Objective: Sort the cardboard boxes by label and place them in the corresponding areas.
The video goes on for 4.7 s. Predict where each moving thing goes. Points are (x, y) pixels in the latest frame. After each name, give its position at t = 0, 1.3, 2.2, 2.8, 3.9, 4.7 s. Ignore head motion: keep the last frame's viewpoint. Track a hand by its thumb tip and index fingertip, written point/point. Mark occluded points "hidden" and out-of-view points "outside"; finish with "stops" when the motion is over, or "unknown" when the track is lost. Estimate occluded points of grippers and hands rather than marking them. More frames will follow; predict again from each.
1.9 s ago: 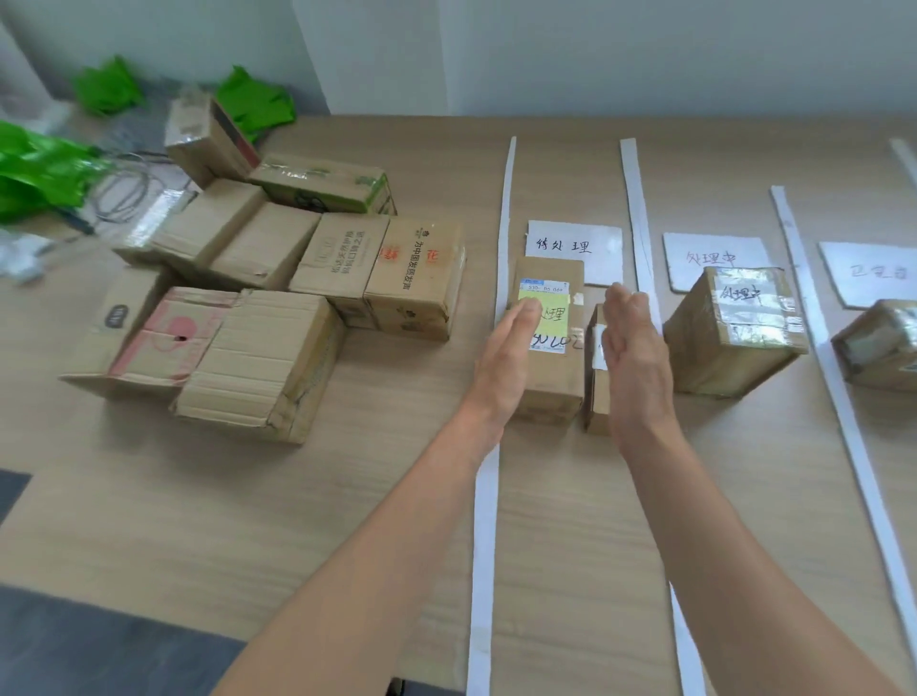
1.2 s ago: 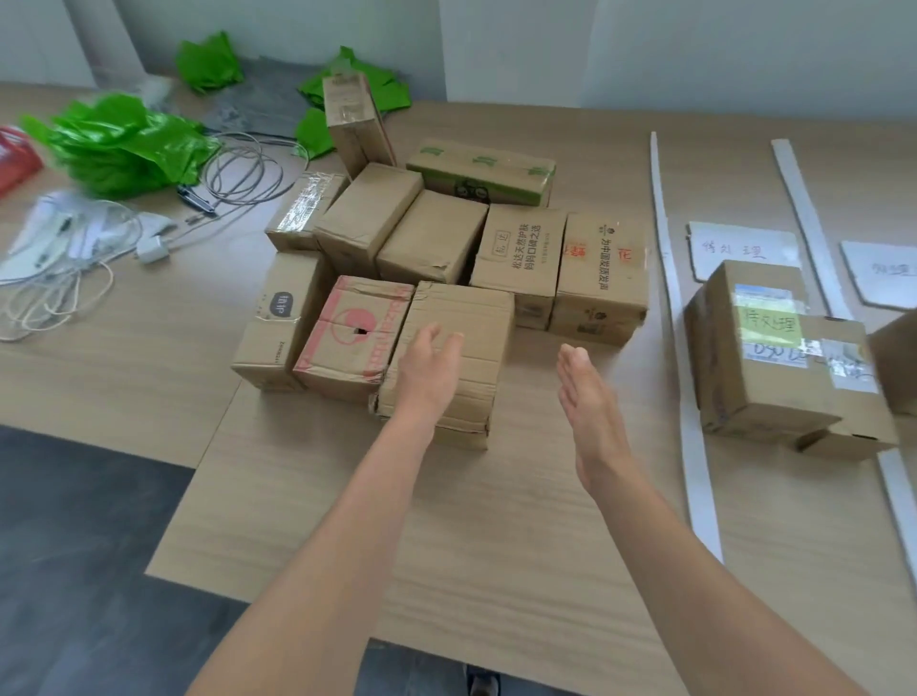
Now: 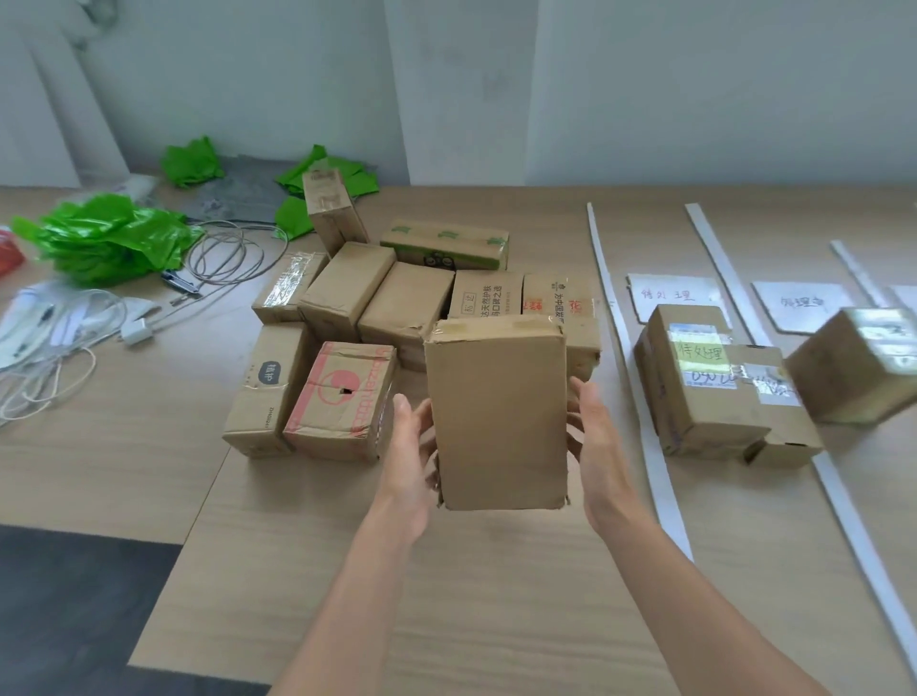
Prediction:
large creased cardboard box labelled 已完成: (499, 416) (544, 440) (627, 458) (866, 543) outside outside
left hand: (401, 396)/(448, 397) (435, 407)/(490, 412) (579, 432)/(631, 431) outside outside outside
right hand: (588, 382)/(553, 376) (681, 411)/(603, 413) (801, 477)/(721, 446) outside outside outside

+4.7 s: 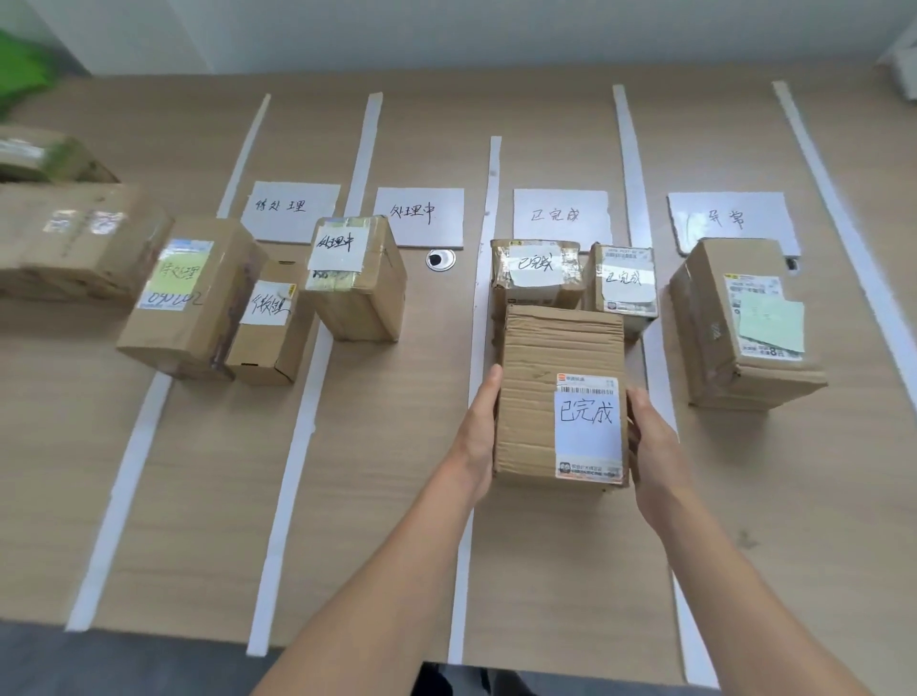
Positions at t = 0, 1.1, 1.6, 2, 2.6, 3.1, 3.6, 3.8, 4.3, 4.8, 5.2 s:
large creased cardboard box labelled 已完成: (562, 397) (543, 375) stops
left hand: (502, 373)/(545, 383) (102, 412)/(166, 378) outside outside outside outside outside outside outside outside outside
right hand: (636, 389)/(597, 396) (269, 387)/(259, 366) outside outside outside outside outside outside outside outside outside

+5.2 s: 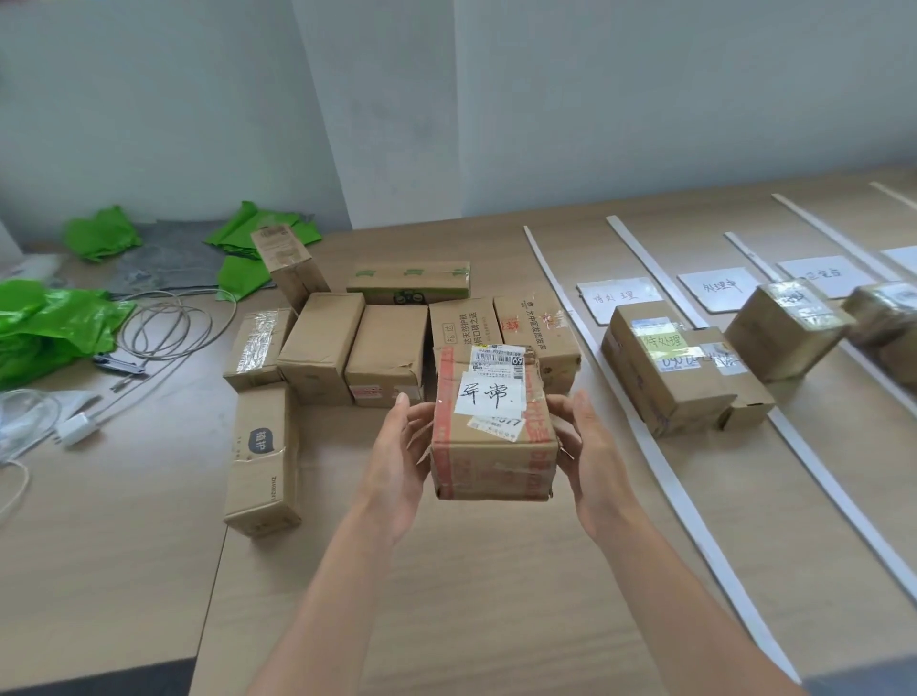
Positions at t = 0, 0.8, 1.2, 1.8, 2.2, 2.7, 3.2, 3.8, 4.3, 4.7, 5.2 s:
cardboard box with red print labelled 异常: (491, 423) (562, 423) (779, 460) outside outside outside outside outside outside outside outside
left hand: (408, 397)/(444, 409) (507, 393)/(547, 390) (730, 418)/(769, 423) outside outside outside outside outside outside outside outside
right hand: (578, 393)/(533, 401) (647, 416)/(595, 405) outside/(829, 449) outside outside outside outside outside outside outside outside

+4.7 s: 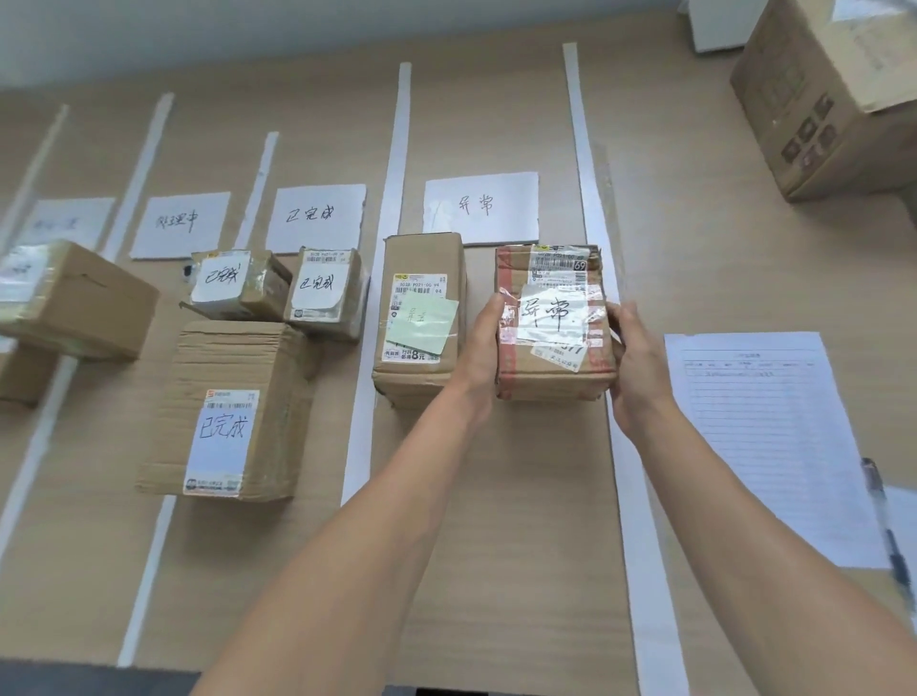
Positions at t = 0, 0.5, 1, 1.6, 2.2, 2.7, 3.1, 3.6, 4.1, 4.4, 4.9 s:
left hand: (504, 297)/(534, 305) (510, 290)/(525, 304) (419, 271)/(421, 249) outside outside outside outside outside outside outside outside
right hand: (624, 305)/(584, 313) (614, 315)/(583, 318) (603, 243)/(573, 226) (5, 471)/(53, 381) outside outside outside outside outside outside outside

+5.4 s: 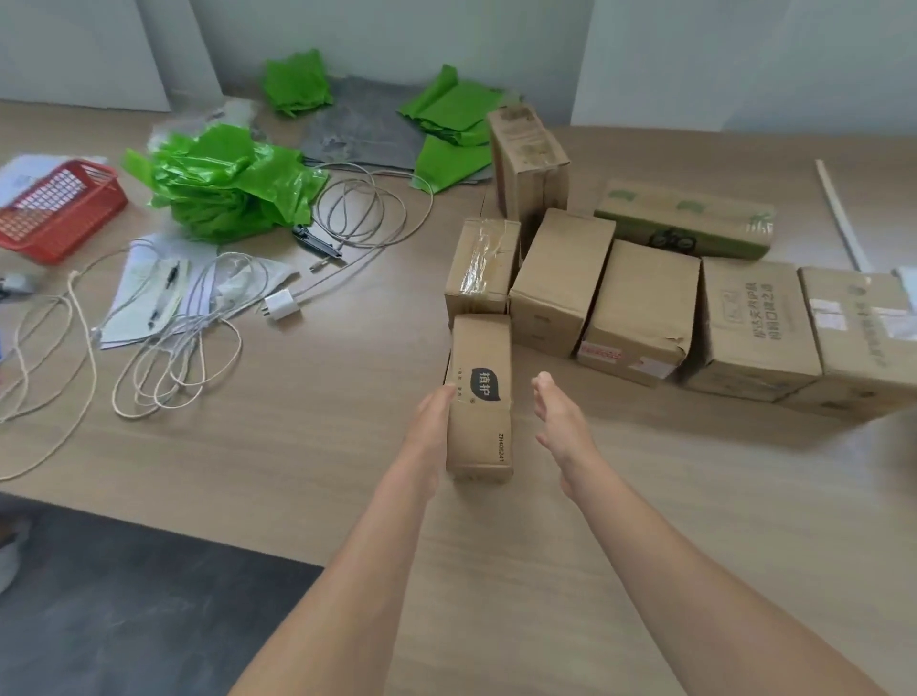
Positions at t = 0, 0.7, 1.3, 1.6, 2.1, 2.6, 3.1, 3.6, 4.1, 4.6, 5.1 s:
narrow cardboard box with dark logo labelled 处理中: (480, 397) (491, 404) (638, 466) (698, 482) (691, 525) (735, 546) outside outside outside outside outside
left hand: (454, 393)/(472, 401) (445, 365)/(472, 380) (581, 438)/(632, 436) (632, 448)/(664, 451) (633, 449)/(680, 470) (680, 482)/(730, 487) outside outside outside outside outside
right hand: (536, 371)/(530, 378) (541, 377)/(513, 378) (765, 477)/(683, 454) (836, 511)/(747, 483) (848, 526)/(773, 509) (863, 550)/(788, 533) outside outside outside outside outside

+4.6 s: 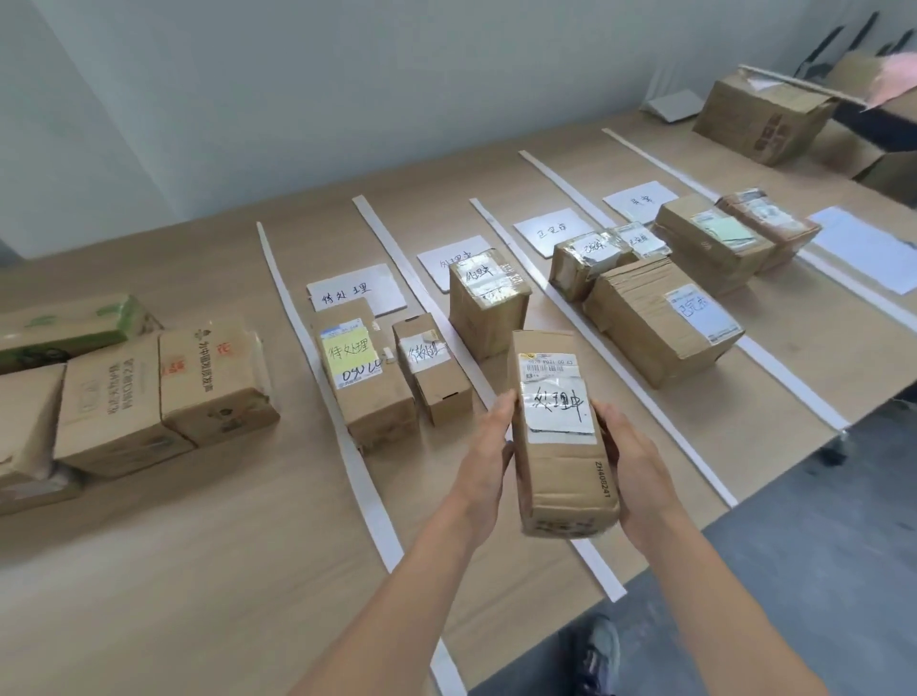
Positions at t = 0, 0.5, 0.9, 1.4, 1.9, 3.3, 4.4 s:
narrow cardboard box with dark logo labelled 处理中: (562, 433) (610, 337) (577, 309) (557, 288) (567, 281) hidden hidden
left hand: (514, 396)/(546, 388) (573, 313)/(586, 327) (565, 295)/(550, 317) (550, 281)/(524, 297) (574, 266)/(545, 274) (240, 542)/(245, 546) (155, 360)/(177, 367)
right hand: (606, 402)/(566, 404) (626, 312)/(602, 324) (590, 290)/(571, 303) (570, 274)/(553, 284) (587, 253)/(565, 263) (292, 477)/(276, 456) (235, 334)/(225, 339)

